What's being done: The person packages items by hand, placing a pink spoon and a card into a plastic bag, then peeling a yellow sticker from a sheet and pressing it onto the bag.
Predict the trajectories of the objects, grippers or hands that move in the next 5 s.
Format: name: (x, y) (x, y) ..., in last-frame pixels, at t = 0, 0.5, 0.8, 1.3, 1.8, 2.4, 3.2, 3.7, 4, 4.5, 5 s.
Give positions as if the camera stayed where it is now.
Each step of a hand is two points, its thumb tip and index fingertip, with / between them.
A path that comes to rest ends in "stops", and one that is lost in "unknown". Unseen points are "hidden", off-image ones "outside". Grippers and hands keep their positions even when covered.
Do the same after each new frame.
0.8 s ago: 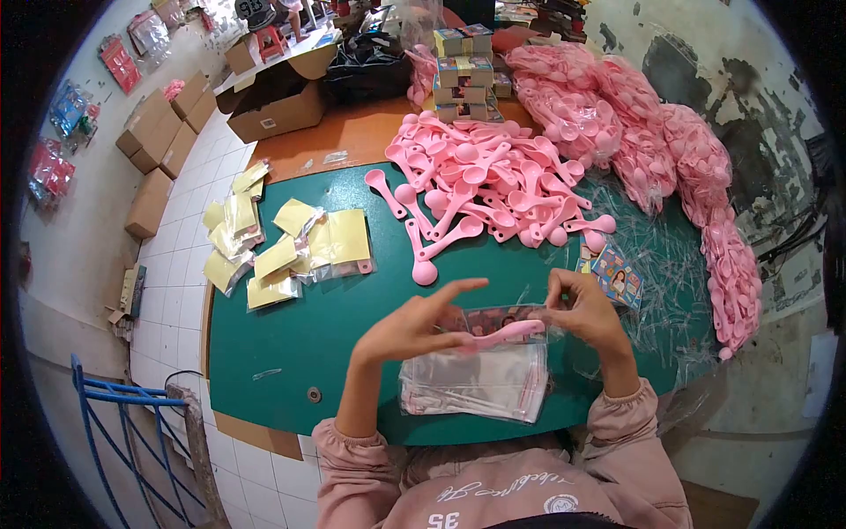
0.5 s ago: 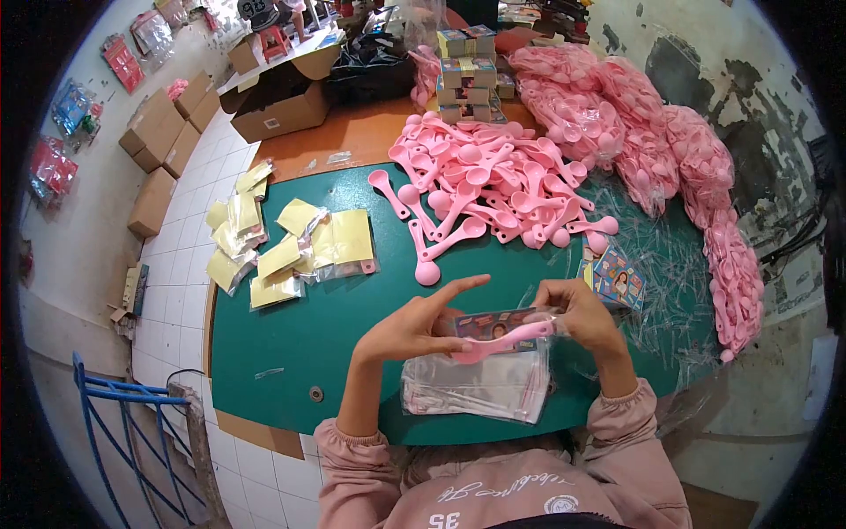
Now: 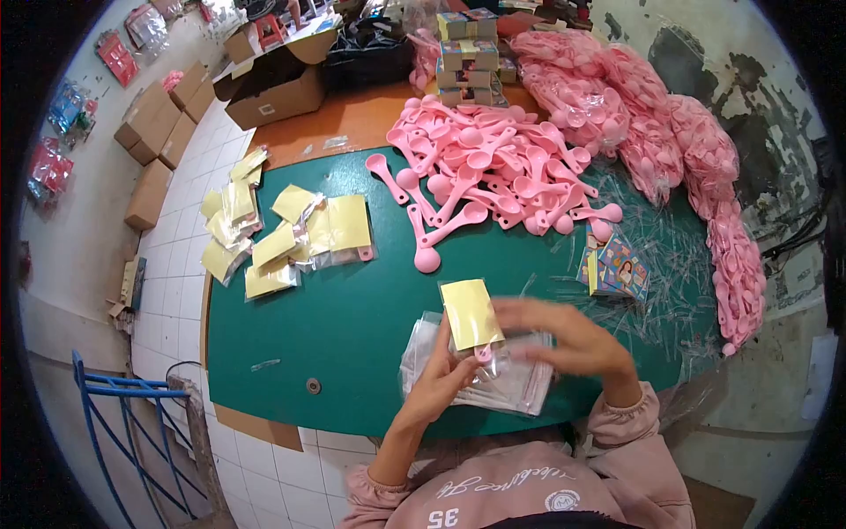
clear packet with pink spoon and yellow-backed card: (472, 321) (492, 310) (491, 310) (490, 310) (489, 319) (491, 320) (496, 345) (500, 354) (499, 354) (339, 274) (312, 262)
pink plastic spoon: (598, 213) (598, 213) (598, 213) (598, 213) (598, 213) (598, 213) (598, 213) (598, 213) (598, 213) (596, 213) (618, 223)
left hand: (476, 357)/(453, 311) (484, 378)/(463, 330) (482, 375)/(457, 335) (473, 384)/(464, 352) (472, 384)/(460, 348) (483, 385)/(478, 354) (488, 402)/(488, 387) (492, 390)/(481, 389) (488, 388)/(479, 385) (354, 313)/(333, 287) (506, 335)/(507, 315)
right hand: (515, 358)/(492, 316) (517, 306)/(516, 280) (505, 362)/(499, 346) (504, 362)/(496, 344) (490, 394)/(489, 383) (621, 337)/(622, 324) (528, 388)/(528, 373) (524, 378)/(533, 371) (525, 381)/(534, 372) (609, 220)/(606, 209) (622, 222)/(617, 205)

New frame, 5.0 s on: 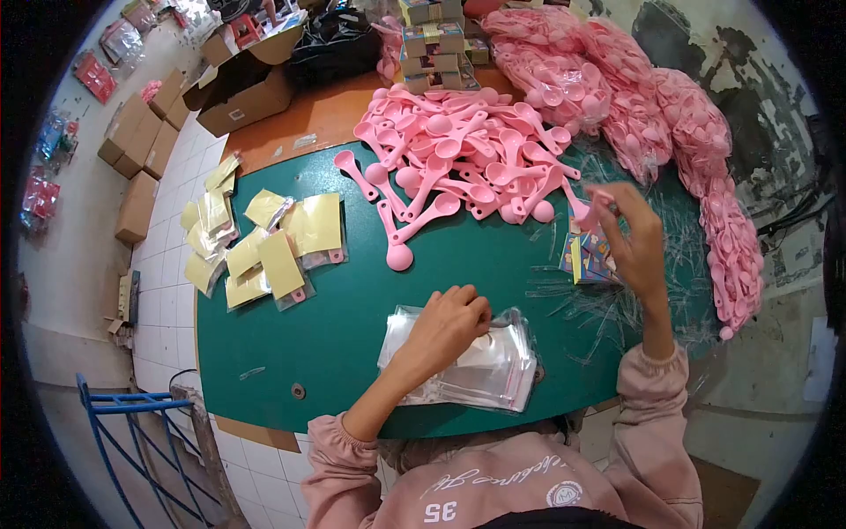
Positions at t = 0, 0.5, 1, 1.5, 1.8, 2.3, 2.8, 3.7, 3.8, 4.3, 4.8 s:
pink plastic spoon: (596, 210) (535, 337) (546, 302) (541, 302) (536, 315) (466, 358) (453, 338) (458, 360) (460, 361) (482, 329) hidden
clear plastic bag: (476, 341) (468, 353) (463, 341) (471, 357) (471, 357) (470, 355) (463, 321) (467, 351) (470, 352) (485, 319) (461, 301)
picture card with yellow back: (596, 258) (596, 258) (596, 258) (596, 258) (596, 258) (596, 258) (611, 254) (511, 321) (508, 325) (493, 306) (460, 288)
left hand: (485, 331)/(484, 311) (481, 338)/(479, 317) (477, 312)/(484, 285) (491, 344)/(493, 333) (492, 333)/(502, 324) (482, 312)/(496, 325) (464, 285)/(481, 290) (490, 320)/(493, 280) (490, 322)/(485, 267) (451, 320)/(457, 276) (453, 361)/(431, 317)
right hand: (602, 208)/(596, 190) (556, 316)/(556, 301) (572, 289)/(583, 271) (582, 288)/(597, 267) (562, 302)/(576, 273) (528, 342)/(525, 313) (637, 253)/(642, 244) (523, 326)/(517, 306) (519, 331)/(509, 314) (525, 321)/(537, 308) (493, 371)/(480, 346)

